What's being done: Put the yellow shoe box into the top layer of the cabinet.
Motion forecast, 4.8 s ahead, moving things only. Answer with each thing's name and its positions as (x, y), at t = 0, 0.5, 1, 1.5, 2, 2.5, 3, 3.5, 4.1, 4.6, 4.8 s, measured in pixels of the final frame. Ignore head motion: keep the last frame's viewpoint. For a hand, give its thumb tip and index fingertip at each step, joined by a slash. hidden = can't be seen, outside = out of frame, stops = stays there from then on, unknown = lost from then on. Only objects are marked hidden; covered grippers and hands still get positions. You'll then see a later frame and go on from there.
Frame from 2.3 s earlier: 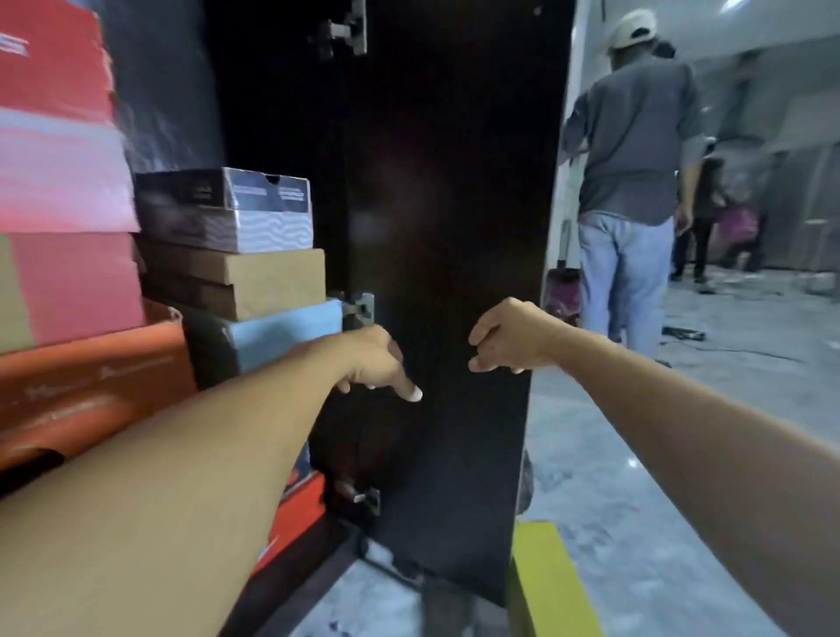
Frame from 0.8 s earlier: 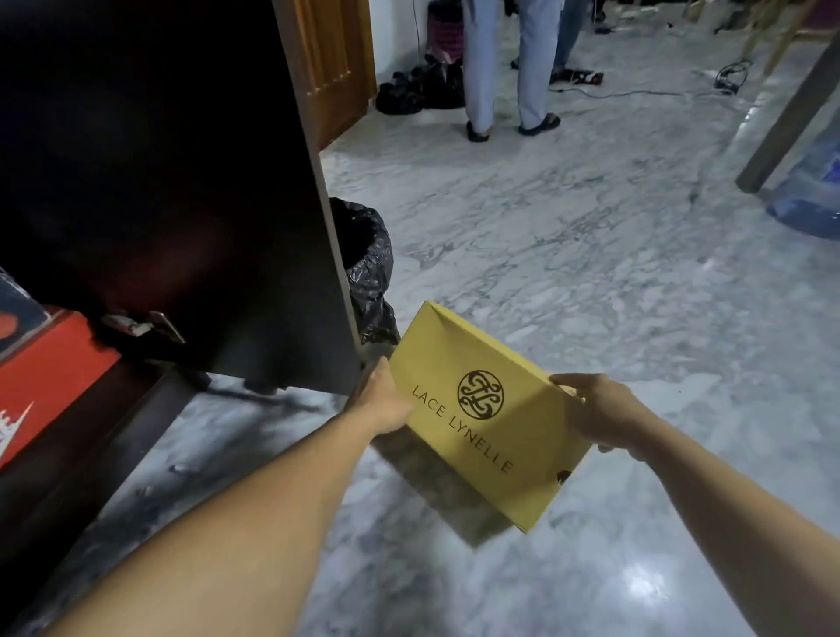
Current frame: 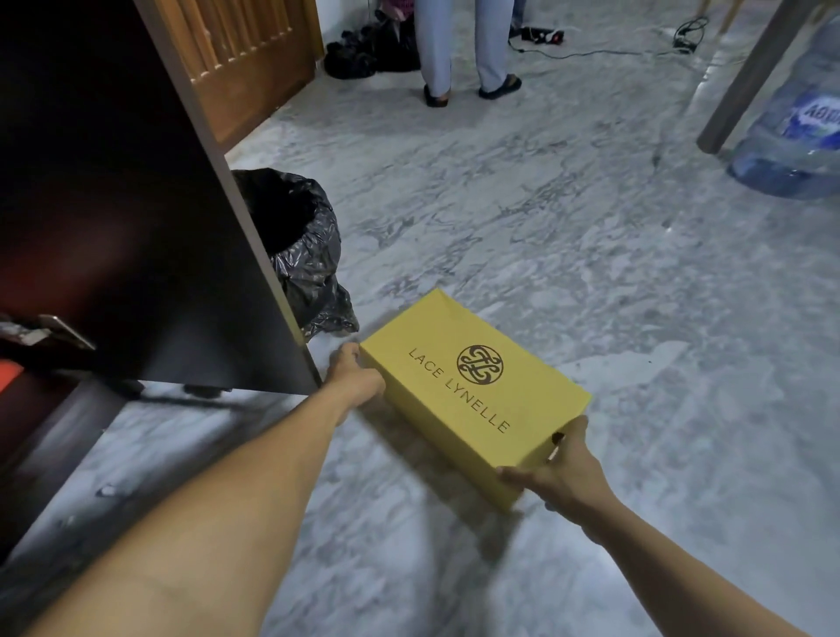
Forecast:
yellow shoe box: (472, 391) (520, 409) (612, 358) hidden hidden hidden hidden hidden hidden hidden hidden
left hand: (376, 391)/(360, 350) (403, 416)/(407, 363) (375, 334)/(325, 253) unknown
right hand: (498, 473)/(553, 431) (581, 436)/(620, 397) (755, 404)/(786, 263) unknown

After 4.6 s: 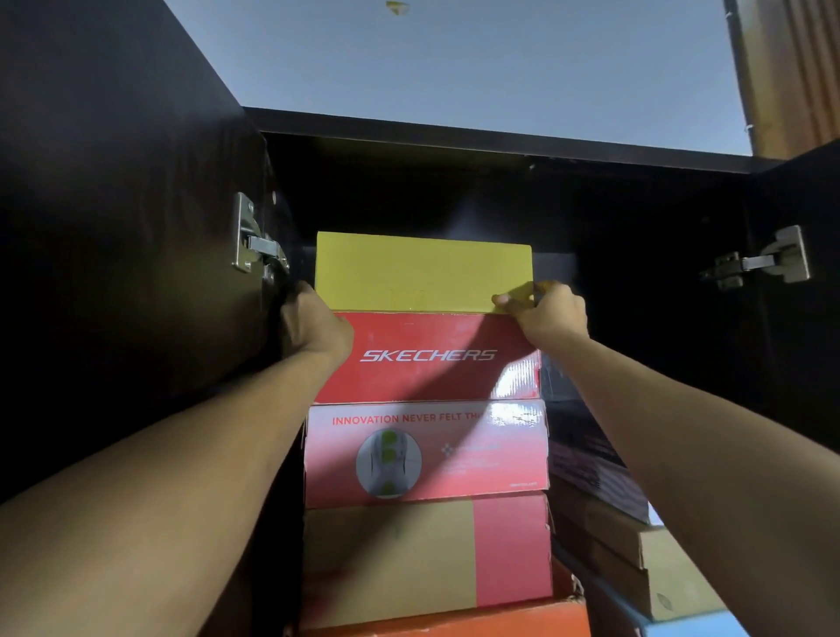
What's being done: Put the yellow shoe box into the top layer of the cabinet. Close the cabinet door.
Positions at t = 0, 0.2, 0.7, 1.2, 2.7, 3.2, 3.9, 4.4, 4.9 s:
yellow shoe box: (424, 273) (408, 311) stops
dark wooden cabinet door: (803, 355) (803, 355) (803, 355) outside outside outside outside hidden hidden
left hand: (331, 317)/(309, 299) (398, 347)/(375, 291) (816, 570)/(765, 505) outside outside outside/(592, 630) outside unknown
right hand: (497, 293)/(527, 296) (539, 307)/(573, 300) outside outside (751, 557)/(739, 436) (611, 499)/(613, 422) (574, 587)/(579, 520) outside unknown

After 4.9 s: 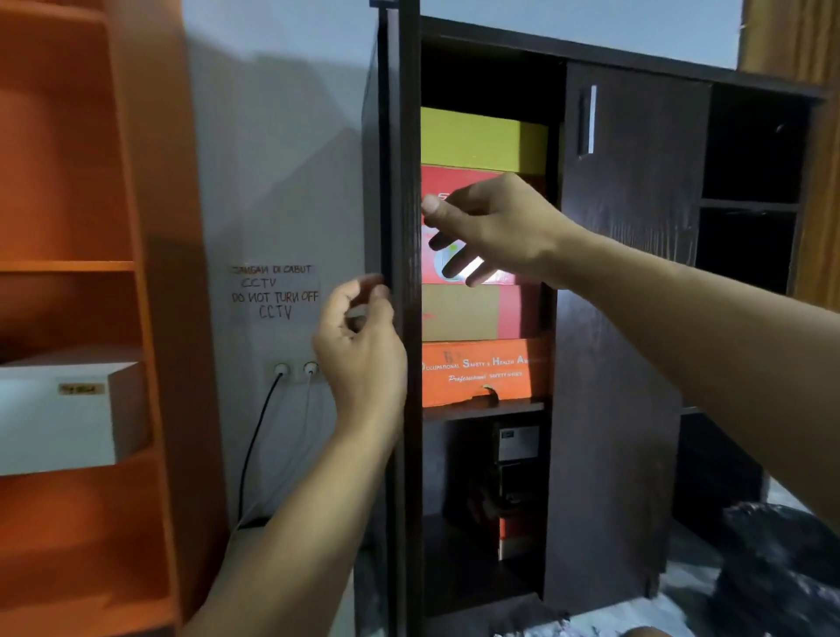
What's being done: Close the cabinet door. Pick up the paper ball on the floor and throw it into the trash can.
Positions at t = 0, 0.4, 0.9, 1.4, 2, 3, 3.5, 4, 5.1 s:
dark wooden cabinet door: (407, 341) (444, 329) (494, 318) (483, 319) (458, 312) (488, 515) stops
trash can with black liner: (781, 571) (781, 571) (781, 571) (781, 571) (781, 571) (781, 571) (781, 571) (781, 571) (799, 616)
left hand: (375, 286)/(383, 274) (449, 309)/(431, 274) (547, 416)/(510, 330) (549, 401)/(512, 332) (520, 400)/(493, 330) (544, 551)/(531, 504) outside/(541, 629) (685, 596)/(670, 548) (717, 584)/(730, 578)
right hand: (421, 198)/(428, 224) (459, 247)/(468, 249) (574, 324)/(600, 237) (553, 347)/(590, 289) (539, 354)/(563, 289) (583, 552)/(591, 494) outside (740, 590)/(750, 569) (785, 631)/(777, 605)

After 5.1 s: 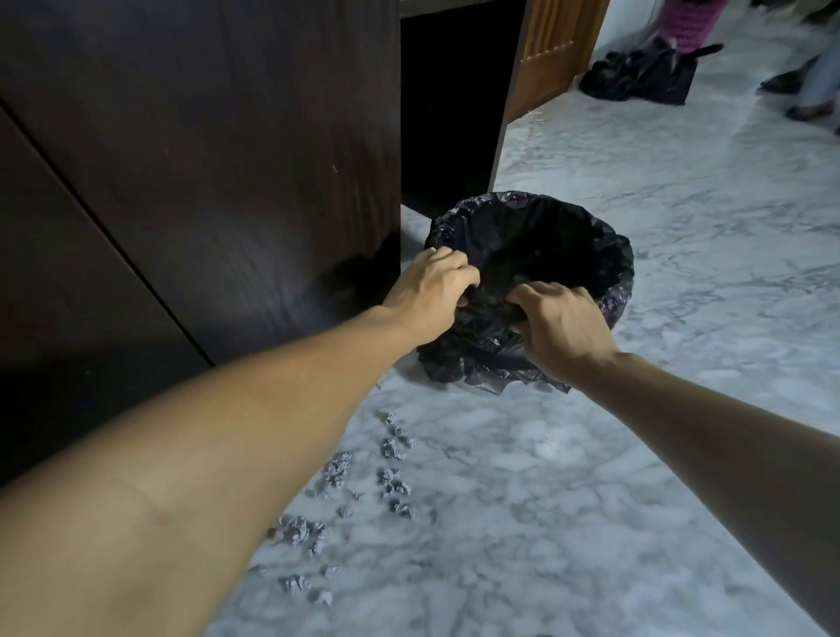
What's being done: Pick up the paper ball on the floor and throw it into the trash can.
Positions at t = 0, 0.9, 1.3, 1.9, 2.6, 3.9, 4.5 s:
trash can with black liner: (525, 289) (505, 302) stops
bunch of small crumpled paper balls: (341, 493) (341, 493) (341, 493) (293, 451) (283, 440) hidden hidden
left hand: (453, 298)/(467, 284) (336, 625)/(289, 492) (331, 527)/(249, 481) (293, 488)/(283, 474) (289, 463)/(272, 498) (514, 215)/(495, 254) (511, 186)/(494, 236)
right hand: (520, 327)/(514, 299) (373, 557)/(394, 461) (355, 554)/(399, 444) (332, 489)/(337, 467) (332, 426)/(361, 442) (554, 222)/(556, 229) (541, 235)/(540, 224)

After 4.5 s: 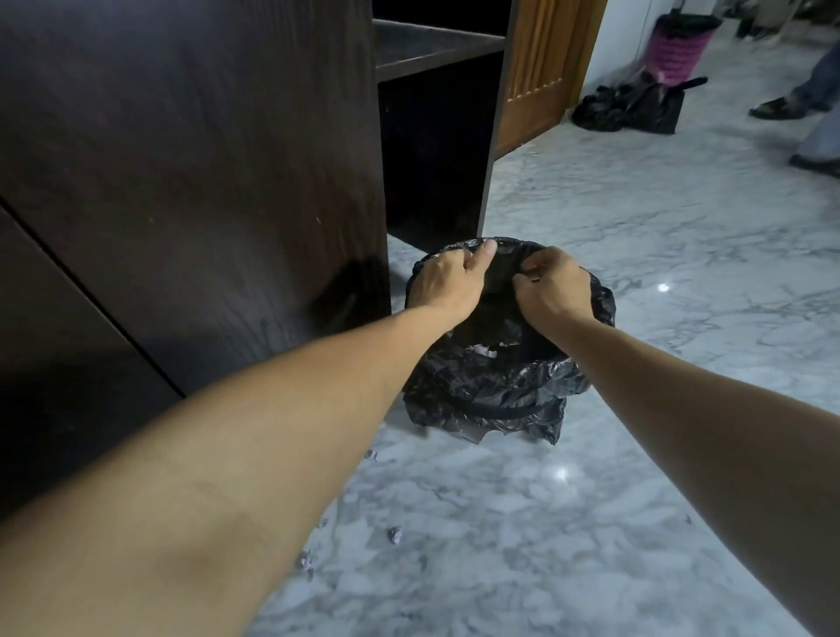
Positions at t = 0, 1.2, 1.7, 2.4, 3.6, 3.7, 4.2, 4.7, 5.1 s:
bunch of small crumpled paper balls: hidden (278, 472) (278, 472) (290, 470) (519, 331) (484, 352) (302, 458) stops
left hand: (488, 235)/(475, 281) (322, 550)/(251, 497) (285, 505)/(208, 502) (280, 501)/(266, 523) (510, 269)/(487, 289) (510, 282)/(485, 297) (455, 283)/(438, 284) (275, 475)/(258, 466) (271, 515)/(211, 504)
right hand: (521, 278)/(521, 267) (341, 559)/(381, 470) (302, 531)/(353, 428) (321, 478)/(340, 485) (527, 280)/(525, 284) (536, 286)/(530, 286) (501, 277)/(489, 270) (355, 474)/(376, 424) (310, 521)/(376, 435)

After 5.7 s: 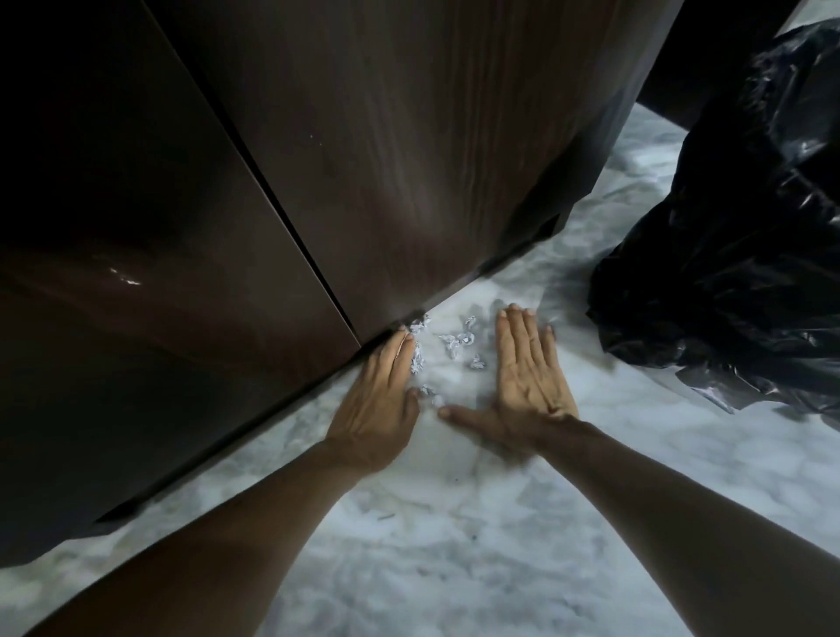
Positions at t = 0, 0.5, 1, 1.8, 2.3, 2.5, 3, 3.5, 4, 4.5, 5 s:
bunch of small crumpled paper balls: (444, 352) (449, 363) (447, 365) (437, 364) hidden hidden hidden hidden hidden outside outside
left hand: (412, 388)/(406, 341) (450, 372)/(438, 336) (429, 361)/(428, 347) (429, 364)/(426, 362) (417, 361)/(409, 370) (425, 356)/(409, 378) (424, 358)/(399, 387) (507, 229)/(463, 293) outside outside outside
right hand: (437, 408)/(505, 311) (476, 363)/(483, 359) (453, 388)/(468, 361) (484, 375)/(487, 365) (457, 380)/(465, 374) (471, 368)/(481, 373) (490, 358)/(510, 383) (591, 251)/(653, 304) outside outside outside

